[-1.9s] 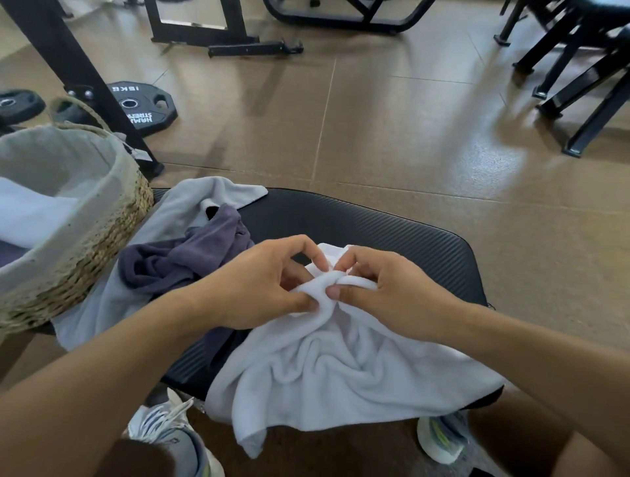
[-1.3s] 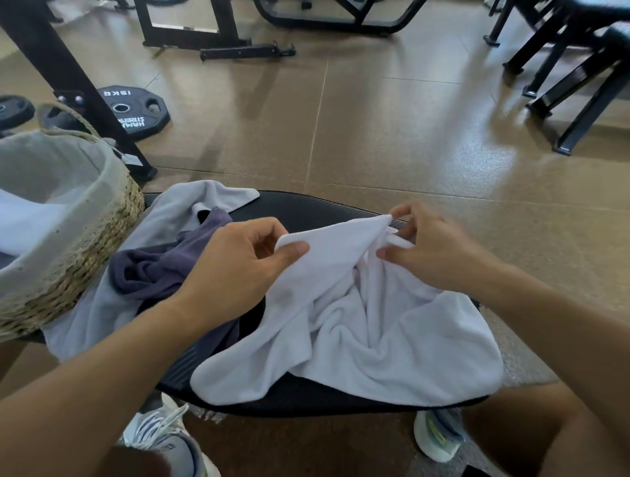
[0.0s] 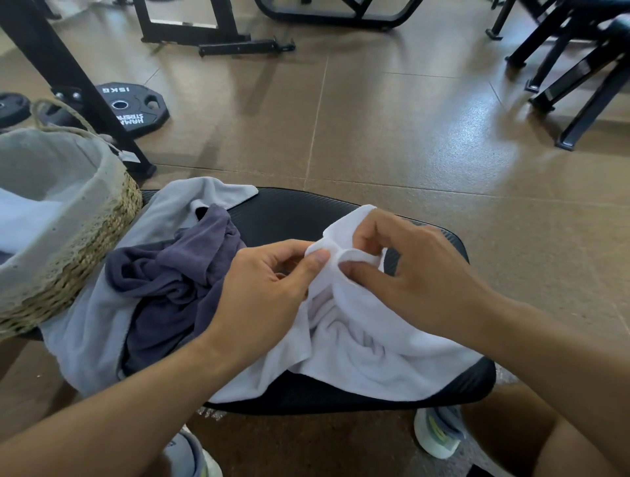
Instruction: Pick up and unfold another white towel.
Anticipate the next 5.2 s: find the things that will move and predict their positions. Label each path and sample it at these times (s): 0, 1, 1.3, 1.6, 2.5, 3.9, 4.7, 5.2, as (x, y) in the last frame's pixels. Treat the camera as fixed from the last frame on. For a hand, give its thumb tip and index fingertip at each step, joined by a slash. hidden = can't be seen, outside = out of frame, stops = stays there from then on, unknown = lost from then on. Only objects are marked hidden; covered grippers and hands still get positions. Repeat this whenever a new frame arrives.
white towel: (349, 329) (356, 330) (359, 331) (361, 325) (307, 302) (319, 282) (356, 260) hidden
left hand: (321, 251)/(331, 255) (329, 269)/(341, 259) (333, 271)/(342, 262) (324, 265)/(336, 267) (228, 214)/(231, 225) (232, 198)/(241, 209) (226, 177)/(240, 187) (144, 113)/(167, 129)
right hand: (343, 262)/(362, 261) (332, 271)/(348, 272) (332, 274)/(346, 274) (344, 256)/(352, 249) (377, 327)/(399, 298) (438, 235)/(455, 219) (484, 154)/(479, 176) outside

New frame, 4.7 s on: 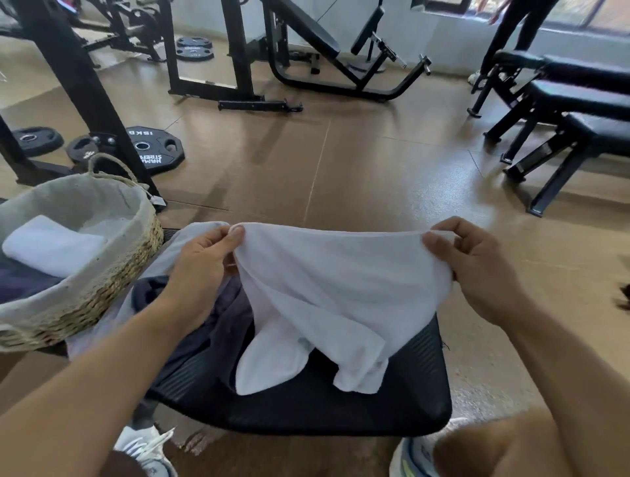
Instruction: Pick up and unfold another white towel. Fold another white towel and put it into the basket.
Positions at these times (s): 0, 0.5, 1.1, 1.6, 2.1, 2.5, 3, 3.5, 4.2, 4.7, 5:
white towel: (335, 300) (350, 338) (358, 374) (358, 343) (343, 334) (343, 334) (349, 321) (356, 317) (350, 336) (351, 332) (357, 327)
left hand: (244, 230)/(253, 239) (209, 198)/(225, 212) (262, 263)/(266, 277) (288, 238)/(286, 245) (298, 302)/(304, 278) (262, 407)/(304, 318) (289, 391)/(301, 341) (300, 327)/(294, 333) (295, 405)/(262, 389) (376, 390)/(372, 326) (373, 438)/(384, 346)
right hand: (428, 232)/(430, 245) (504, 213)/(506, 224) (440, 268)/(458, 274) (410, 249)/(421, 252) (332, 306)/(329, 281) (315, 357)/(308, 316) (293, 378)/(293, 373) (300, 344)/(306, 344) (332, 348)/(338, 348) (390, 265)/(397, 285) (413, 254)/(412, 257)

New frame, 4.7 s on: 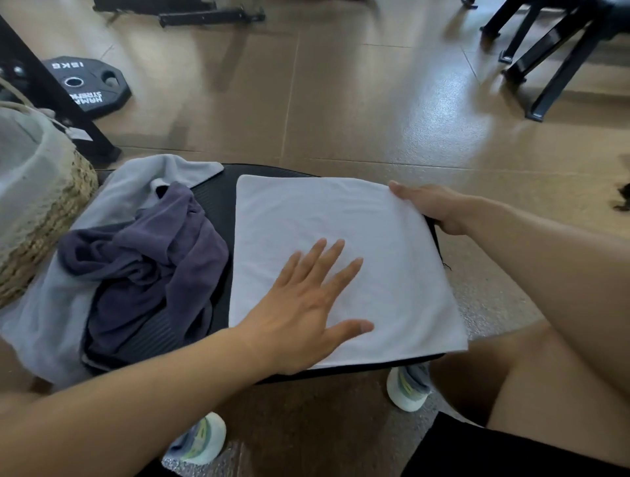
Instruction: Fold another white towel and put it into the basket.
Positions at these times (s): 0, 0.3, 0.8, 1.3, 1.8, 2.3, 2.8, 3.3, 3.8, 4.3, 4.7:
white towel: (340, 266) (347, 259) (353, 249) (353, 242) (352, 255) (331, 260) (325, 261) (329, 263) (326, 244) (332, 230) (332, 233)
left hand: (371, 326)/(362, 256) (371, 374)/(378, 276) (429, 362)/(426, 281) (443, 332)/(418, 335) (393, 311)/(355, 340) (279, 303)/(253, 315) (273, 287)/(241, 308) (275, 299)/(249, 305) (253, 259)/(229, 245) (241, 179)/(233, 196) (252, 209)/(221, 205)
right hand: (380, 183)/(389, 208) (406, 168)/(405, 173) (433, 168)/(435, 169) (438, 151)/(442, 150) (423, 137)/(430, 130) (335, 151)/(339, 148) (323, 146)/(330, 150) (316, 173)/(332, 184) (392, 172)/(381, 173) (418, 185)/(424, 193) (415, 187)/(416, 190)

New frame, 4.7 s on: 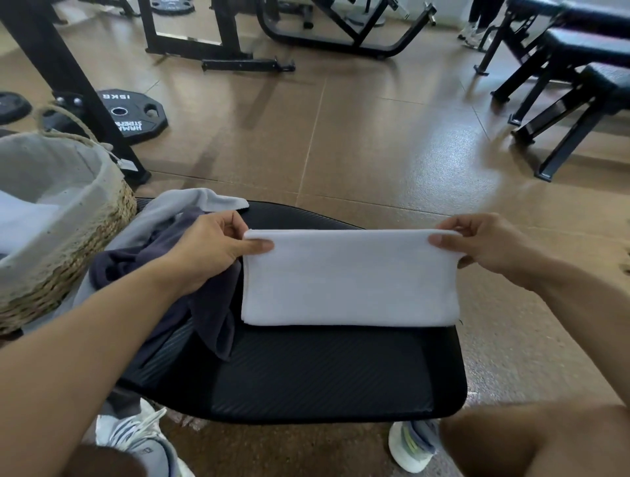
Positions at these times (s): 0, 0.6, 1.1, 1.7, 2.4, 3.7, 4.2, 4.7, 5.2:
white towel: (350, 277) (356, 263) (350, 321) (354, 330) (354, 330) (357, 329) (377, 319) (332, 321) (310, 328)
left hand: (279, 249)/(249, 242) (257, 266)/(254, 254) (252, 360)/(252, 337) (309, 312)/(297, 310) (341, 388)/(342, 291) (376, 348)/(360, 274) (385, 350)/(370, 277) (279, 269)/(283, 271) (262, 279)/(278, 279)
right hand: (430, 240)/(431, 243) (447, 269)/(470, 256) (451, 377)/(447, 354) (405, 332)/(409, 329) (358, 373)/(361, 283) (419, 297)/(438, 305) (422, 240)/(424, 248) (339, 254)/(351, 252) (279, 271)/(294, 262)

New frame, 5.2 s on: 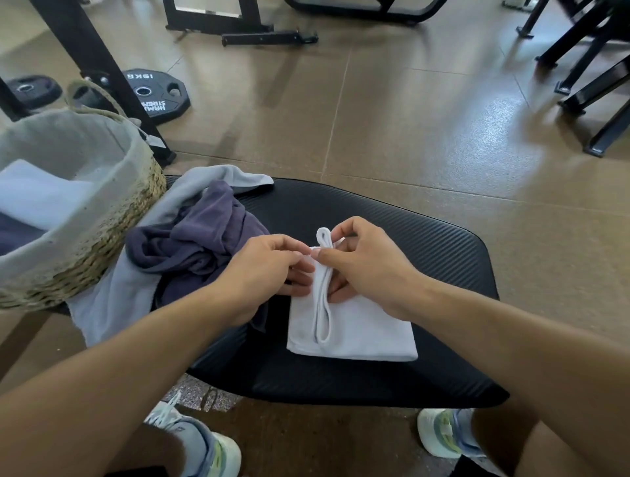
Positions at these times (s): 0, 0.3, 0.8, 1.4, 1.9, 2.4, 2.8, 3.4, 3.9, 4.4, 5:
white towel: (346, 310) (346, 305) (345, 300) (347, 302) (357, 302) (363, 306) (351, 286) (350, 286) (360, 296) (350, 296) (353, 294)
left hand: (295, 259)/(311, 259) (297, 242)/(309, 254) (306, 255)/(303, 229) (328, 283)/(316, 234) (328, 277)/(307, 254) (341, 275)/(325, 241) (315, 270)/(310, 249) (332, 300)/(313, 267) (349, 305)/(346, 264) (351, 311)/(340, 244) (355, 313)/(341, 252)
right hand: (313, 251)/(328, 242) (314, 258)/(315, 245) (328, 353)/(334, 243) (328, 334)/(338, 242) (364, 279)/(380, 242) (377, 290)/(374, 262) (372, 281)/(367, 251) (382, 286)/(384, 265) (369, 293)/(375, 270) (363, 299)/(349, 244) (360, 305)/(352, 244)

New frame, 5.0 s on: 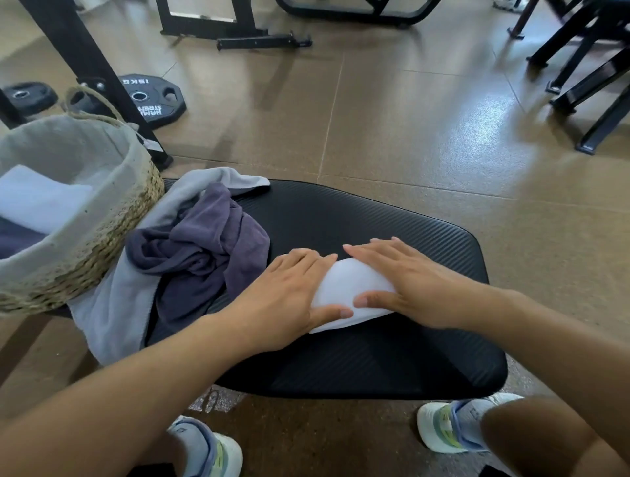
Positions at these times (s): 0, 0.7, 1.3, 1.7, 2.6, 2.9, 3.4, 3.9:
white towel: (349, 290) (351, 257) (329, 280) (307, 290) (102, 176) (20, 137) (85, 165) (64, 161)
left hand: (351, 309)/(337, 251) (360, 290)/(330, 258) (307, 234)/(300, 234) (285, 249)/(285, 237) (33, 176)/(7, 142) (55, 196)/outside (73, 212)/(63, 193) (67, 211)/(65, 189)
right hand: (356, 301)/(347, 242) (361, 244)/(374, 199) (314, 237)/(313, 202) (295, 244)/(285, 212) (64, 115)/(90, 142) outside (63, 145)/(80, 157) (67, 152)/(65, 150)

